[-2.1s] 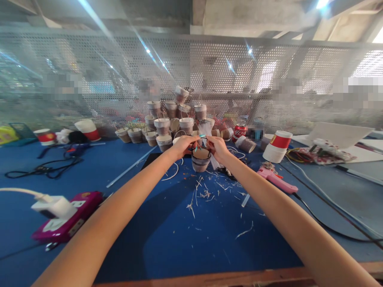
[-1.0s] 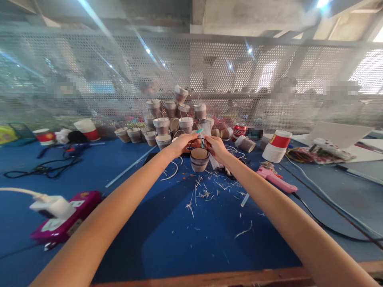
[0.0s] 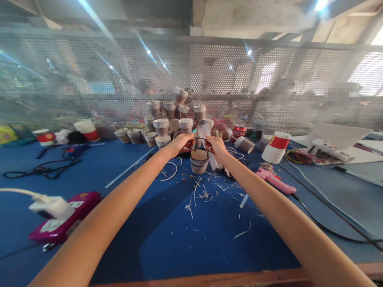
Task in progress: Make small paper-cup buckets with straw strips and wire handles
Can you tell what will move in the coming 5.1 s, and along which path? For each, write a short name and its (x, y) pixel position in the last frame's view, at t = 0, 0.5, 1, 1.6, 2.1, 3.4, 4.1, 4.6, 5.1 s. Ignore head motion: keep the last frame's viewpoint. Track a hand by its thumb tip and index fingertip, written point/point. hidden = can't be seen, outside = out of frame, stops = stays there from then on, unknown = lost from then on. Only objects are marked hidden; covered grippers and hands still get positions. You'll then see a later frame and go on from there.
small paper-cup bucket with black handle: (199, 162) (200, 162) (200, 162) (200, 163) (200, 163) (200, 161) (193, 154) (193, 160) (196, 164)
pink hot glue gun: (272, 178) (272, 178) (272, 178) (272, 178) (272, 178) (272, 178) (272, 178) (269, 177) (254, 174)
left hand: (197, 133)/(194, 143) (202, 137)/(195, 146) (202, 138)/(195, 145) (198, 139)/(194, 146) (197, 140)/(194, 146) (195, 169)/(201, 147) (195, 166)/(192, 144) (191, 169)/(195, 150) (188, 173)/(199, 155)
right hand: (202, 132)/(207, 144) (199, 134)/(208, 145) (197, 135)/(207, 144) (203, 136)/(208, 145) (204, 139)/(207, 146) (209, 133)/(207, 141) (198, 160)/(195, 142) (271, 187)/(268, 176) unknown

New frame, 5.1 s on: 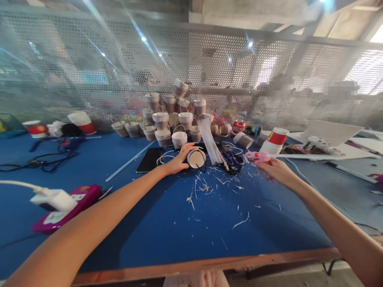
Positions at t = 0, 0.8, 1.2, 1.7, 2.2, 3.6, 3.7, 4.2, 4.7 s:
small paper-cup bucket with black handle: (196, 159) (198, 166) stops
pink hot glue gun: (253, 168) (225, 164) (223, 166) stops
left hand: (188, 167)/(199, 150) (205, 186)/(202, 151) stops

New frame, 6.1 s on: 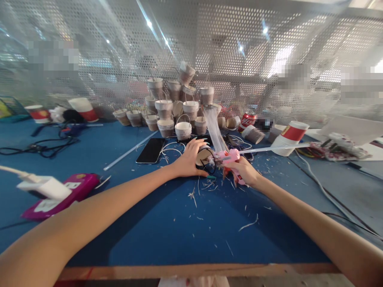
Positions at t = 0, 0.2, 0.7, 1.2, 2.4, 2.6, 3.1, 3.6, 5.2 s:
small paper-cup bucket with black handle: (204, 159) (204, 159) (204, 159) (204, 158) (203, 152) (205, 151) (206, 152) (204, 150) (196, 141)
pink hot glue gun: (230, 159) (229, 159) (228, 159) (230, 160) (249, 153) (250, 153) (245, 156) (252, 152) (277, 169)
right hand: (223, 165)/(222, 168) (221, 165)/(224, 171) (220, 165)/(230, 172) (224, 167)/(229, 172) (244, 161)/(242, 163) (245, 160)/(243, 163) (239, 163)/(240, 167) (245, 159)/(246, 163) (270, 153)/(270, 155)

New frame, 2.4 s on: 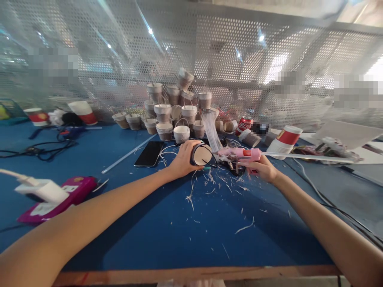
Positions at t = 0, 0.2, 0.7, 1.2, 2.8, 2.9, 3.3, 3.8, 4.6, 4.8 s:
small paper-cup bucket with black handle: (201, 155) (202, 155) (204, 156) (202, 153) (194, 145) (193, 145) (194, 144) stops
pink hot glue gun: (245, 156) (246, 156) (241, 159) (248, 155) (273, 172) stops
left hand: (205, 168)/(201, 143) (205, 168)/(203, 145) (204, 168)/(203, 145) (203, 165)/(200, 144) (199, 153)/(193, 138) stops
right hand: (240, 164)/(238, 166) (241, 163)/(239, 166) (235, 166)/(236, 170) (241, 163)/(242, 166) (265, 157)/(265, 159) (265, 157)/(265, 159) (211, 147)/(209, 146) (211, 143)/(210, 148) (231, 131)/(233, 134) (241, 126)/(250, 134)

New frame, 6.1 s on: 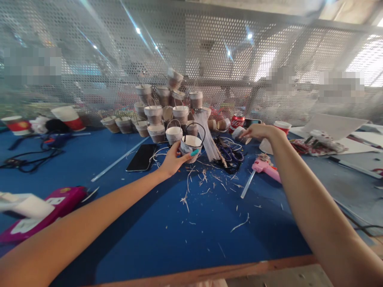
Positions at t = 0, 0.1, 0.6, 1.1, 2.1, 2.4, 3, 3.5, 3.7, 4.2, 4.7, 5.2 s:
left hand: (193, 153)/(189, 142) (193, 153)/(189, 142) (194, 153)/(189, 143) (195, 158)/(188, 141) (195, 159)/(190, 143) (195, 160)/(189, 144) (195, 160)/(190, 144) (196, 160)/(190, 144) (196, 161)/(190, 145) (196, 161)/(191, 144) (194, 158)/(186, 138) (198, 164)/(192, 142)
right hand: (245, 138)/(240, 140) (243, 137)/(238, 136) (245, 135)/(236, 134) (234, 137)/(231, 131) (249, 150)/(248, 149) (253, 141)/(248, 140) (252, 149)/(246, 149) (251, 155)/(248, 152) (246, 153)/(248, 152) (239, 126)/(248, 130) (213, 159)/(217, 147) (206, 153)/(215, 162)

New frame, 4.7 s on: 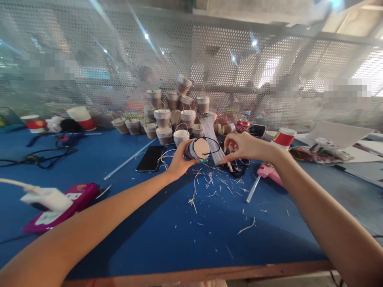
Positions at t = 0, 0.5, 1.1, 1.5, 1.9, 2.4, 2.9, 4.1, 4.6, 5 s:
small paper-cup bucket with black handle: (199, 149) (203, 155) (204, 156) (204, 155) (203, 155) (204, 155) (204, 156) (207, 161) (208, 161) (203, 152)
left hand: (201, 161)/(194, 141) (205, 167)/(201, 145) (204, 167)/(202, 146) (204, 166)/(202, 146) (204, 166)/(202, 145) (204, 166)/(202, 146) (204, 166)/(203, 146) (206, 171)/(209, 150) (207, 172)/(209, 149) (198, 158)/(201, 147)
right hand: (221, 162)/(225, 150) (214, 156)/(221, 165) (216, 157)/(218, 165) (216, 158)/(219, 166) (216, 159)/(219, 166) (217, 158)/(219, 166) (217, 158)/(220, 166) (217, 156)/(215, 163) (219, 156)/(219, 162) (222, 163)/(224, 140)

